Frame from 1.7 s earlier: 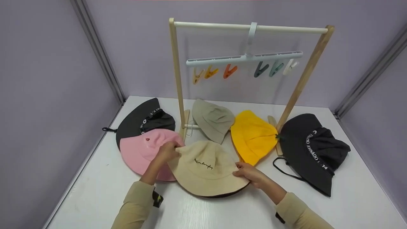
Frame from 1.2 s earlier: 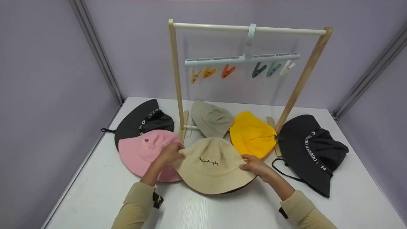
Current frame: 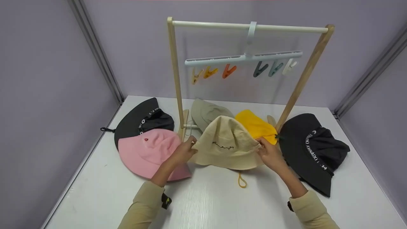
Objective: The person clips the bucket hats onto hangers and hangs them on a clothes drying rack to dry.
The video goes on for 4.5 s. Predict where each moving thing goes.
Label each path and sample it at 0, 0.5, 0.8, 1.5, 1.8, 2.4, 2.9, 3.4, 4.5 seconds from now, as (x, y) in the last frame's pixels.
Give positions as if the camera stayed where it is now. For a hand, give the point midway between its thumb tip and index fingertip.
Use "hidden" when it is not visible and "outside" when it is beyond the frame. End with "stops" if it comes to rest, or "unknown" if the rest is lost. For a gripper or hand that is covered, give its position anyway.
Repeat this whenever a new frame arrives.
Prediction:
beige bucket hat with black script: (225, 144) (226, 147) (228, 148) (232, 150) (233, 151) (234, 153) (234, 154) stops
left hand: (196, 147) (199, 147) (202, 148) (223, 135) (230, 133) (234, 136) (235, 139) (233, 138) (231, 138)
right hand: (253, 146) (250, 150) (247, 143) (247, 145) (246, 146) (241, 142) (242, 142) (244, 130) (283, 68)

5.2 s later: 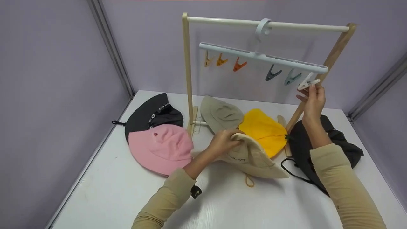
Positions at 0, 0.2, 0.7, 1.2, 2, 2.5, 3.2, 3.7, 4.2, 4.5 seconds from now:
beige bucket hat with black script: hidden (245, 157) (246, 157) (246, 157) (246, 156) (248, 148) (249, 141) (252, 140) stops

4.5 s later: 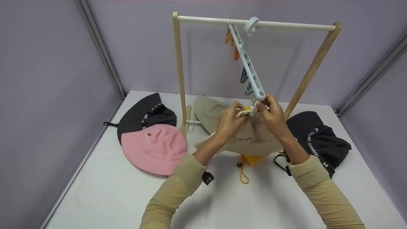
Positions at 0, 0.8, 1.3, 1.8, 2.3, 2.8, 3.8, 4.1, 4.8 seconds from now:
light blue hanger with colored clips: (245, 58) (245, 57) (245, 55) (244, 51) (245, 52) (244, 54) (267, 52) stops
beige bucket hat with black script: (247, 135) (246, 138) (246, 137) (243, 137) (254, 131) (272, 130) (292, 121) (293, 122) (292, 126)
left hand: (246, 113) (247, 116) (242, 122) (234, 141) (252, 161) (262, 164) (245, 162) (245, 162) (236, 144)
right hand: (256, 100) (254, 103) (254, 106) (255, 125) (250, 152) (288, 151) (314, 141) (314, 141) (275, 152)

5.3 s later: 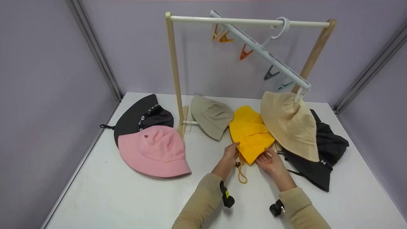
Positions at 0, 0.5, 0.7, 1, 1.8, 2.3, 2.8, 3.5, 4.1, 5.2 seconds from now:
yellow bucket hat: (251, 134) (250, 134) (250, 134) (250, 133) (252, 135) (250, 134) (243, 139) (232, 143) (227, 144) (223, 142)
left hand: (238, 143) (242, 145) (245, 143) (248, 142) (251, 139) (252, 141) (244, 147) (226, 149) (210, 148) (245, 150)
right hand: (263, 149) (258, 149) (259, 148) (258, 149) (258, 150) (257, 151) (256, 148) (257, 148) (254, 148) (253, 149)

